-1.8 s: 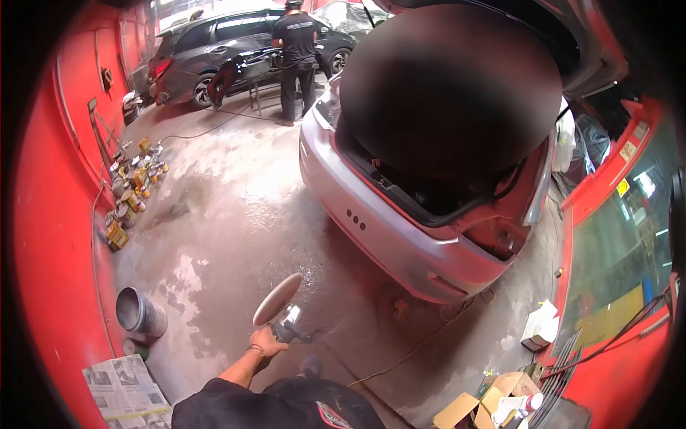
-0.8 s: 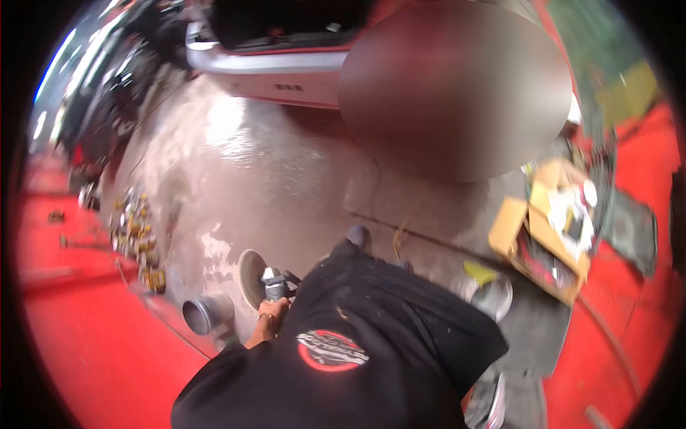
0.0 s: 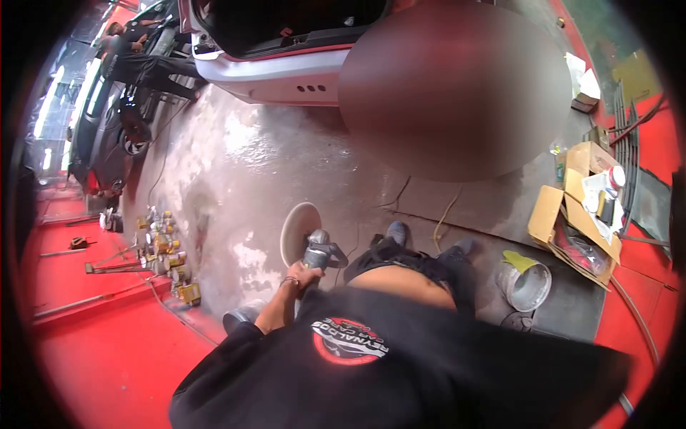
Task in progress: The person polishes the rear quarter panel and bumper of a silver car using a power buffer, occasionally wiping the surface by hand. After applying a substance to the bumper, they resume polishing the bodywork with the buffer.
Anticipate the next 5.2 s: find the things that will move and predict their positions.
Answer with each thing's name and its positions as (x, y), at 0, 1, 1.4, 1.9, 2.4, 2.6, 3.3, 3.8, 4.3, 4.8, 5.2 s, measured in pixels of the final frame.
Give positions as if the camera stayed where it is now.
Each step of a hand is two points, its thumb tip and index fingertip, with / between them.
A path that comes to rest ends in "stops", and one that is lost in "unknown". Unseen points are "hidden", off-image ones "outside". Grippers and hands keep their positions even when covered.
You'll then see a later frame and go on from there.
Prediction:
power buffer with wool pad: (314, 247) (317, 253) (326, 253) (327, 259) (326, 237) (338, 220) (394, 208) (426, 205) (435, 200) (420, 201) (422, 202)
left hand: (321, 275)/(309, 270) (325, 281)/(312, 278) (330, 278)/(318, 280) (333, 283)/(318, 284) (330, 261)/(316, 259) (341, 245)/(326, 241) (406, 227)/(382, 224) (448, 233)/(418, 227) (462, 228)/(425, 221) (443, 226)/(419, 232) (442, 231)/(413, 220)
right hand: (436, 335)/(407, 291) (500, 386)/(442, 312) (504, 384)/(433, 324) (496, 346)/(443, 262) (490, 313)/(493, 318) (476, 337)/(480, 343) (580, 216)/(588, 211) (613, 180)/(620, 177) (606, 178)/(610, 174) (607, 180)/(612, 176) (605, 170)/(612, 165)

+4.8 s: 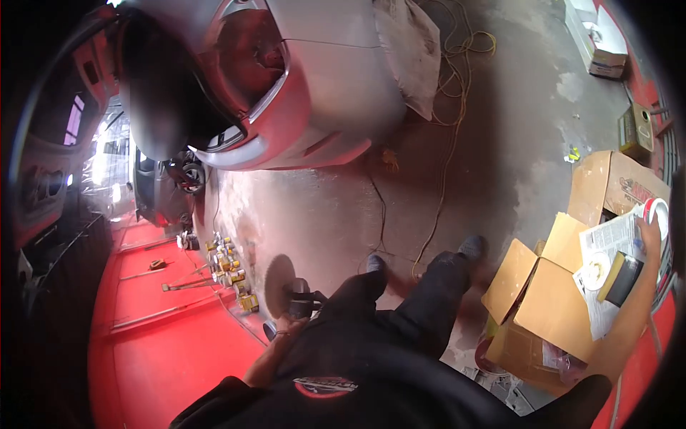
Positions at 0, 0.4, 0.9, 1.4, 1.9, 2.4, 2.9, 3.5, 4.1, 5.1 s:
power buffer with wool pad: (294, 295) (291, 297) (200, 236) (174, 252) (149, 248) (179, 233) (255, 212) (268, 204) stops
left hand: (308, 318)/(294, 318) (299, 324)/(282, 312) (217, 262)/(210, 249) (176, 262)/(181, 241) (122, 261)/(122, 236) (179, 245)/(181, 225) (253, 218)/(258, 205) (270, 210)/(274, 201) stops
right hand: (642, 216)/(654, 205) (629, 215)/(645, 203) (371, 281)/(389, 254) (320, 273)/(323, 255) (347, 301)/(357, 284) (305, 260)/(311, 247) (329, 185)/(333, 171) (304, 170)/(316, 156) (298, 179)/(302, 169) (308, 174)/(321, 162)

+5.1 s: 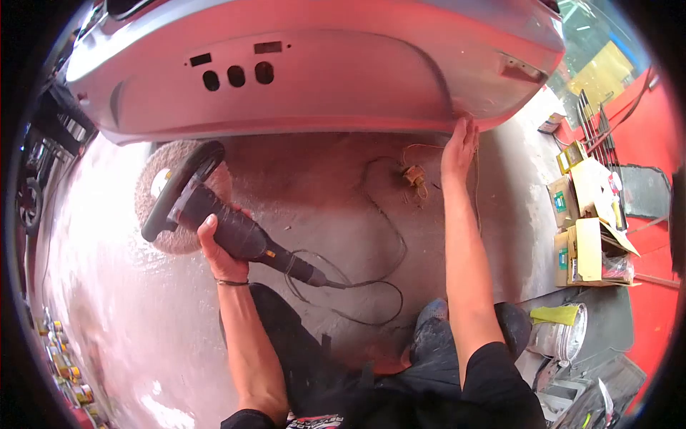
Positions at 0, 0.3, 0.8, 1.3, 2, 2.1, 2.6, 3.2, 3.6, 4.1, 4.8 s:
power buffer with wool pad: (200, 207) (195, 206) (192, 203) (217, 191) (207, 189) (208, 189) (221, 192) (237, 190) (257, 184) (290, 179) (390, 159)
left hand: (208, 218)/(224, 204) (206, 219)/(223, 204) (207, 222)/(219, 206) (232, 239)/(258, 201) (217, 230)/(242, 198) (221, 233)/(243, 201) (240, 242)/(258, 205) (227, 267)/(282, 206) (243, 260)/(301, 216) (304, 233)/(315, 208) (400, 206)/(386, 171)
right hand: (456, 118)/(467, 112) (365, 109)/(403, 100) (345, 123)/(375, 92) (319, 107)/(316, 95) (432, 109)/(439, 94) (487, 109)/(472, 100) (313, 111)/(346, 102) (272, 118)/(281, 96) (316, 120)/(307, 108) (314, 277)/(310, 251) (345, 235)/(348, 232)

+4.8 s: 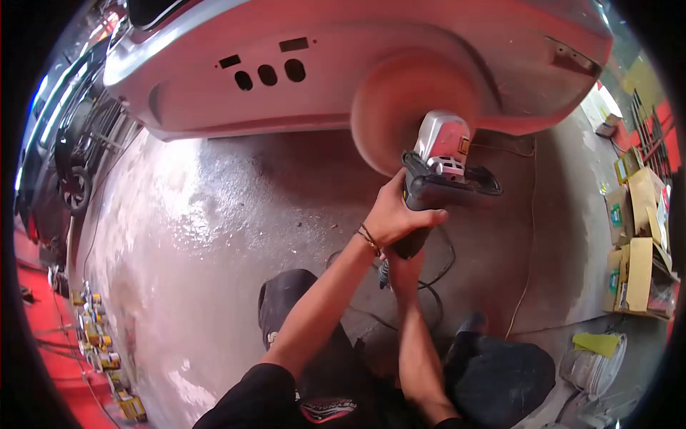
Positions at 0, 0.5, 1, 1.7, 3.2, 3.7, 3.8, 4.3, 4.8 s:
power buffer with wool pad: (434, 161) (345, 126) (393, 119) (381, 123) (437, 148) (429, 143) (435, 144) (443, 147) (465, 158)
left hand: (440, 215)/(428, 174) (380, 175)/(383, 148) (405, 178)/(401, 141) (404, 175)/(400, 146) (454, 202)/(447, 169) (452, 201)/(460, 172) (455, 201)/(462, 174) (461, 203)/(457, 180) (493, 214)/(471, 182)
right hand: (383, 240)/(388, 238) (367, 221)/(381, 211) (375, 220)/(383, 214) (375, 219)/(388, 203) (401, 237)/(410, 225) (427, 238)/(445, 225) (428, 240)/(445, 227) (413, 240)/(422, 229) (422, 258)/(426, 248)

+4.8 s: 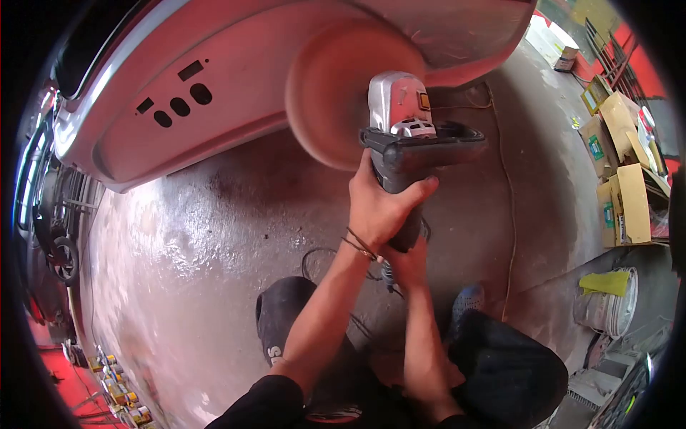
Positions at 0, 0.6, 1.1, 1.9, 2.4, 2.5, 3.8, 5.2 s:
power buffer with wool pad: (391, 127) (429, 143) (347, 121) (432, 141) (460, 139) (452, 138) (194, 181) (202, 191)
left hand: (433, 181)/(401, 151) (466, 194)/(430, 170) (401, 171)/(374, 141) (489, 170)/(455, 162) (505, 170)/(473, 161) (500, 170)/(469, 162) (209, 194)/(228, 178) (213, 192)/(238, 171)
right hand: (376, 245)/(379, 233) (413, 259)/(416, 254) (375, 245)/(377, 224) (479, 264)/(482, 257) (492, 262)/(497, 254) (490, 263)/(495, 256) (282, 237)/(295, 211) (294, 219)/(305, 191)

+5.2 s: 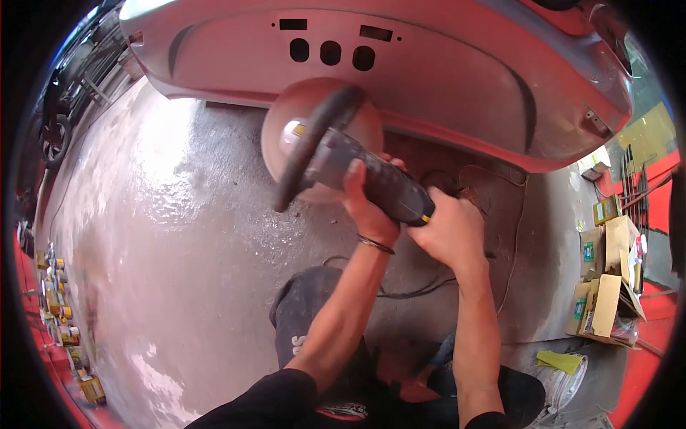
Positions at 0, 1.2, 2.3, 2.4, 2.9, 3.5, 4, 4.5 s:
power buffer with wool pad: (327, 152) (472, 183) (487, 204) (504, 210) (489, 189) (530, 216) (488, 204) (511, 206)
left hand: (355, 164)/(379, 157) (495, 230)/(485, 208) (500, 250)/(487, 225) (514, 256)/(498, 229) (523, 241)/(498, 218) (552, 257)/(530, 238) (527, 239)/(512, 229) (544, 242)/(521, 231)
right hand: (415, 225)/(430, 206) (452, 264)/(461, 252) (442, 281)/(445, 274) (454, 283)/(454, 283) (461, 287)/(462, 280) (507, 304)/(509, 302) (496, 294)/(500, 282) (517, 308)/(521, 306)

